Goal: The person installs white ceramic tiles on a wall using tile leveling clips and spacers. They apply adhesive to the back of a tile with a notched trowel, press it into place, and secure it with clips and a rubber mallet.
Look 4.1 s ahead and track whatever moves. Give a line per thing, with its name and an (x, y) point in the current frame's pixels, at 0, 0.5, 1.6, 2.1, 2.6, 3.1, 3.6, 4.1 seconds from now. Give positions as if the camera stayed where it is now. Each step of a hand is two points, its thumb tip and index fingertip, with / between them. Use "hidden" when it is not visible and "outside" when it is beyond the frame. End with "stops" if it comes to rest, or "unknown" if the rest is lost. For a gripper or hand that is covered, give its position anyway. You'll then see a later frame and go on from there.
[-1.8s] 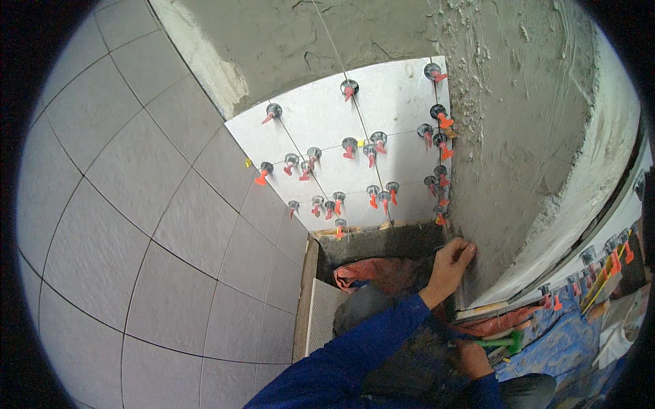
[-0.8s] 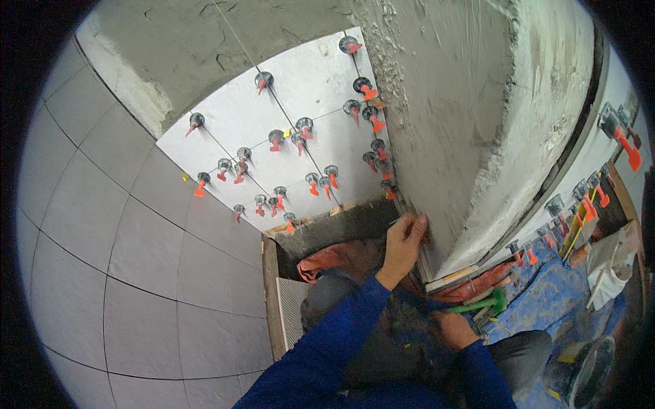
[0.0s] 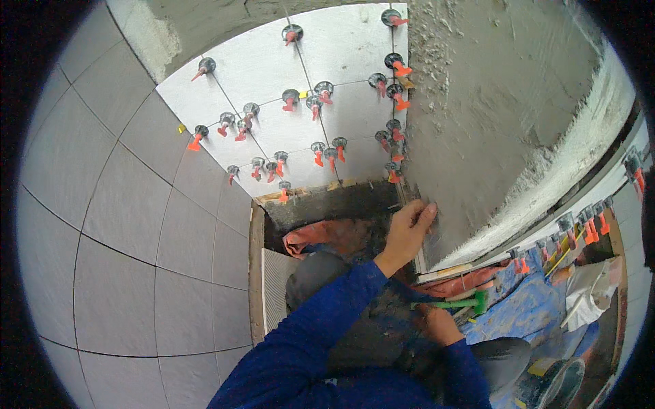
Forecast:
left hand: (433, 207)/(429, 221) (434, 208)/(429, 222) (383, 186)/(396, 199) (321, 170)/(326, 166) (330, 163)/(336, 157) (325, 152)/(338, 156) stops
right hand: (418, 321)/(420, 310) (417, 321)/(420, 309) (411, 322)/(415, 309) (397, 322)/(401, 310) (347, 248)/(352, 238) (335, 168)/(345, 168) (333, 168)/(340, 171) (332, 164)/(338, 169)

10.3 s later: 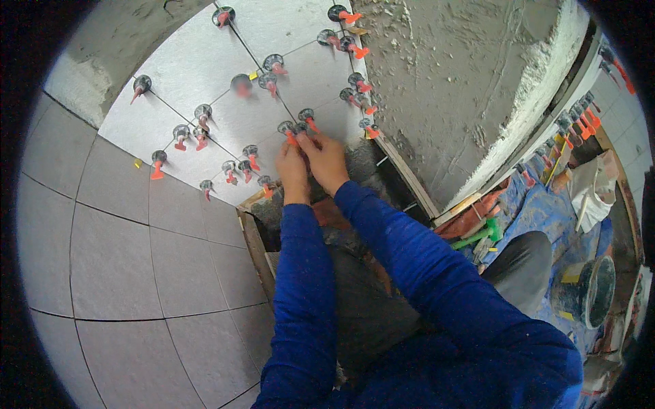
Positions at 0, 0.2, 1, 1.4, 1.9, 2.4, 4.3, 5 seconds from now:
right hand: (302, 137)/(303, 141) (303, 137)/(302, 146) (302, 141)/(304, 147) (305, 141)/(309, 140) (307, 143)/(311, 138) (307, 145)/(313, 142) (310, 150)/(315, 152) (308, 139)/(305, 149)

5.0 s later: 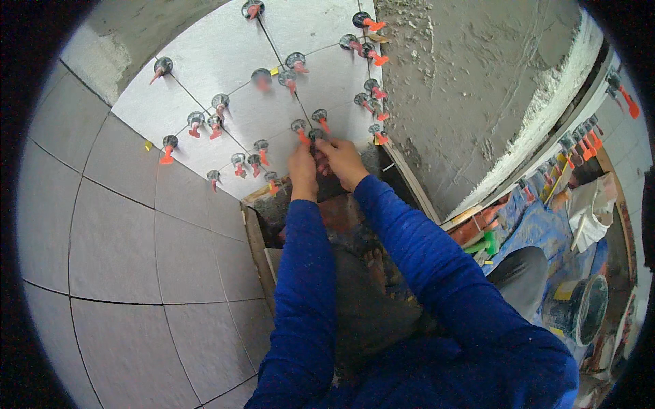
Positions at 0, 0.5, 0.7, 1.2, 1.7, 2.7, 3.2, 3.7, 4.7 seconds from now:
tile leveling clip with red key: (317, 137) (316, 140) (332, 144) (365, 171) (305, 91) (306, 88) (307, 90) (305, 94) (290, 110)
left hand: (305, 140)/(317, 144) (301, 141)/(314, 142) (305, 141)/(317, 142) (290, 153)/(296, 156) (280, 92)/(297, 100) (283, 79)/(293, 99) (280, 89)/(294, 96) (281, 84)/(291, 87) (280, 87)/(293, 88)
right hand: (319, 139)/(314, 149) (312, 148)/(316, 154) (328, 155)/(328, 158) (346, 176)/(345, 167) (290, 92)/(304, 101) (290, 92)/(296, 96) (290, 89)/(295, 105) (290, 91)/(297, 95) (296, 102)/(295, 97)

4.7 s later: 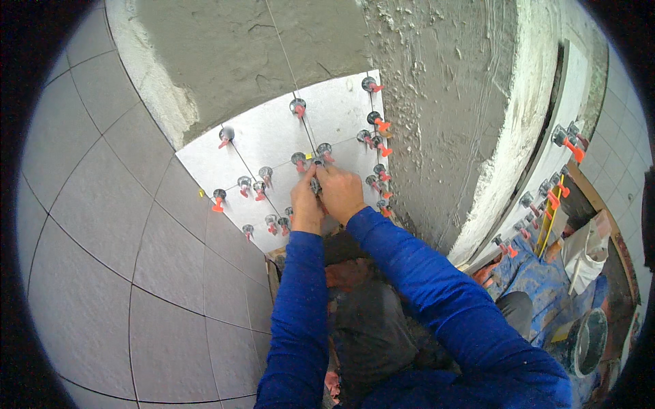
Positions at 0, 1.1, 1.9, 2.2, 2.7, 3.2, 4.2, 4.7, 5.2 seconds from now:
tile leveling clip with red key: (318, 165) hidden hidden hidden (304, 159) (307, 159) (306, 162) (316, 269) hidden
left hand: (310, 165)/(319, 167) (310, 159)/(317, 159) (320, 152)/(325, 161) (320, 160)/(328, 168) (308, 165)/(318, 169) (315, 164)/(321, 170) (313, 169)/(321, 173) (324, 270)/(323, 277) (331, 288)/(323, 287)
right hand: (321, 180)/(321, 176) (400, 294)/(414, 271) (413, 302)/(414, 299) (435, 302)/(436, 305) (427, 301)/(427, 301) (426, 301)/(427, 303) (422, 302)/(423, 302) (424, 304)/(425, 304) (390, 258)/(393, 256)

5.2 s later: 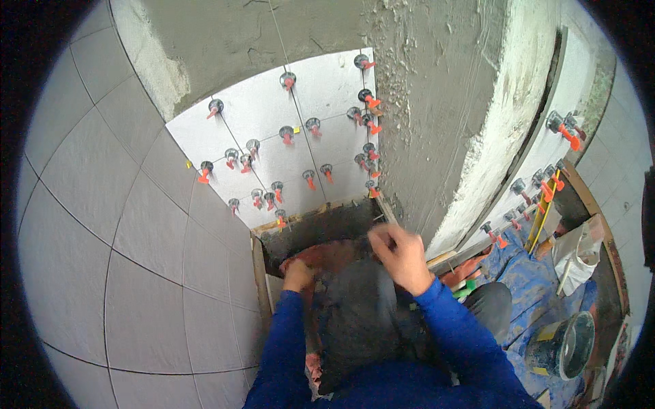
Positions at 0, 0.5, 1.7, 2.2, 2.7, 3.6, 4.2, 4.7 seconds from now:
left hand: (316, 268)/(307, 266) (278, 85)/(295, 88) (286, 85)/(298, 90) (289, 72)/(271, 90) (287, 85)/(289, 92) (288, 88)/(289, 93) (281, 79)/(286, 90) (287, 89)/(290, 96)
right hand: (374, 236)/(377, 234) (292, 89)/(299, 104) (290, 83)/(295, 95) (288, 86)/(296, 95) (289, 84)/(292, 97) (293, 85)/(299, 94) (289, 89)/(296, 93) (290, 89)/(296, 95)

